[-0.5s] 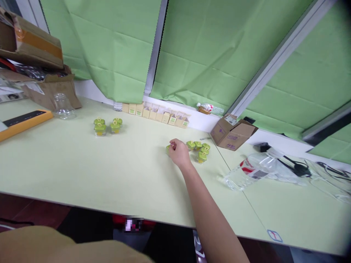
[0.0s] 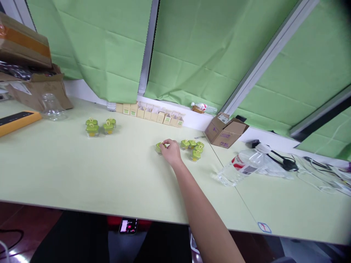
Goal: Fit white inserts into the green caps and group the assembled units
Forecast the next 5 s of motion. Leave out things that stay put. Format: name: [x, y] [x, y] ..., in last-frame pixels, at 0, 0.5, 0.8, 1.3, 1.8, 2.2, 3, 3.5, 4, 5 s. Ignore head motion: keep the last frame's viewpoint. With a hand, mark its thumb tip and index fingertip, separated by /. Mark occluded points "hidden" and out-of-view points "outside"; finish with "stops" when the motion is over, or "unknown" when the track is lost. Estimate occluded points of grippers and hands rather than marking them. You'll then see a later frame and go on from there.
green cap: [160, 147] [157, 146] [155, 145] [160, 145] [156, 148] [153, 149] [153, 148] [152, 148] [148, 141] [153, 146]
white insert: hidden hidden hidden [160, 149] hidden hidden hidden [160, 149] [164, 142] hidden
small clear cup: [159, 151] hidden hidden hidden [122, 140] stops
right hand: [161, 144]/[162, 144] [158, 144]/[158, 145] [158, 140]/[159, 143] [158, 145]/[161, 144] [154, 149]/[156, 149] [157, 148]/[156, 150] [156, 149]/[155, 150] [159, 146]/[156, 146] [162, 146]/[163, 140] [156, 145]/[154, 146]

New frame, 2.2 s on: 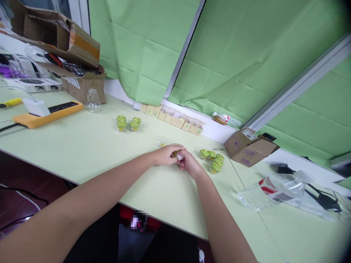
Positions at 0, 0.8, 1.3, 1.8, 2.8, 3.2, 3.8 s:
green cap: [175, 153] [176, 153] [174, 152] [171, 145] [176, 150] [178, 152] [177, 149]
left hand: [178, 159]/[188, 151] [181, 162]/[183, 154] [181, 160]/[181, 153] [178, 149]/[176, 145] [177, 154]/[184, 148] stops
right hand: [178, 154]/[176, 155] [178, 154]/[176, 154] [180, 152]/[177, 151] [182, 152]/[183, 146] [178, 150]/[176, 151] [178, 150]/[178, 150] [179, 149]/[179, 151]

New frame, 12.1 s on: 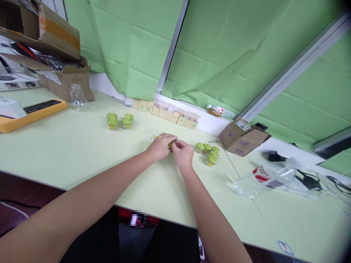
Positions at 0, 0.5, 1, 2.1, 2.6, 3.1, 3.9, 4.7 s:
green cap: [170, 145] [170, 146] [169, 143] [172, 142] [174, 142] [176, 141] [180, 139] [178, 138]
left hand: [171, 146]/[179, 140] [169, 148]/[177, 145] [170, 147]/[176, 142] [172, 147]/[179, 140] [175, 147]/[181, 138] [177, 147]/[183, 138] [177, 138]/[176, 142] [177, 138]/[177, 139]
right hand: [173, 143]/[170, 144] [173, 145]/[170, 148] [172, 142]/[168, 142] [173, 141]/[177, 143] [173, 141]/[174, 142] [175, 140]/[176, 142] [179, 138]/[179, 139] [177, 138]/[179, 138]

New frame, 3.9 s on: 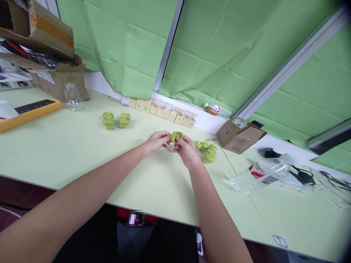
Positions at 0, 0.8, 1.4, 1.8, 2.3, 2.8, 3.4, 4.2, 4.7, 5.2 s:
green cap: [177, 137] [175, 136] [167, 131] stops
white insert: [172, 147] [171, 147] [173, 147] [175, 139] [174, 138] [174, 136] [172, 135] stops
left hand: [174, 137]/[174, 140] [174, 136]/[174, 138] [167, 130]/[165, 130] stops
right hand: [176, 136]/[176, 138] [174, 136]/[176, 137] [170, 148]/[171, 143] [177, 137]/[177, 135] [177, 138]/[178, 134] [174, 137]/[177, 133] [170, 138]/[174, 133] [169, 140]/[171, 133] stops

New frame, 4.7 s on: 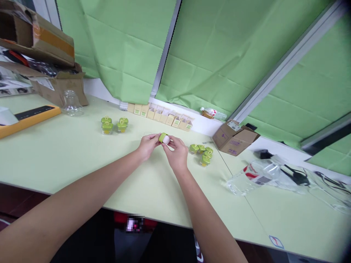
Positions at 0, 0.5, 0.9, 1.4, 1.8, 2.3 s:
green cap: [162, 137] [162, 136] [162, 136] [163, 136] [166, 147] [167, 142]
white insert: [166, 140] [166, 138] [166, 138] [166, 139] [169, 150] hidden
left hand: [163, 134]/[164, 136] [163, 133]/[164, 135] [163, 133]/[164, 134] [165, 135]/[166, 135] [165, 137]/[165, 139] [163, 154]/[165, 142]
right hand: [164, 144]/[166, 136] [165, 142]/[168, 135] [170, 138]/[172, 138] [169, 142]/[172, 140] [167, 145]/[168, 142] [170, 140]/[169, 140]

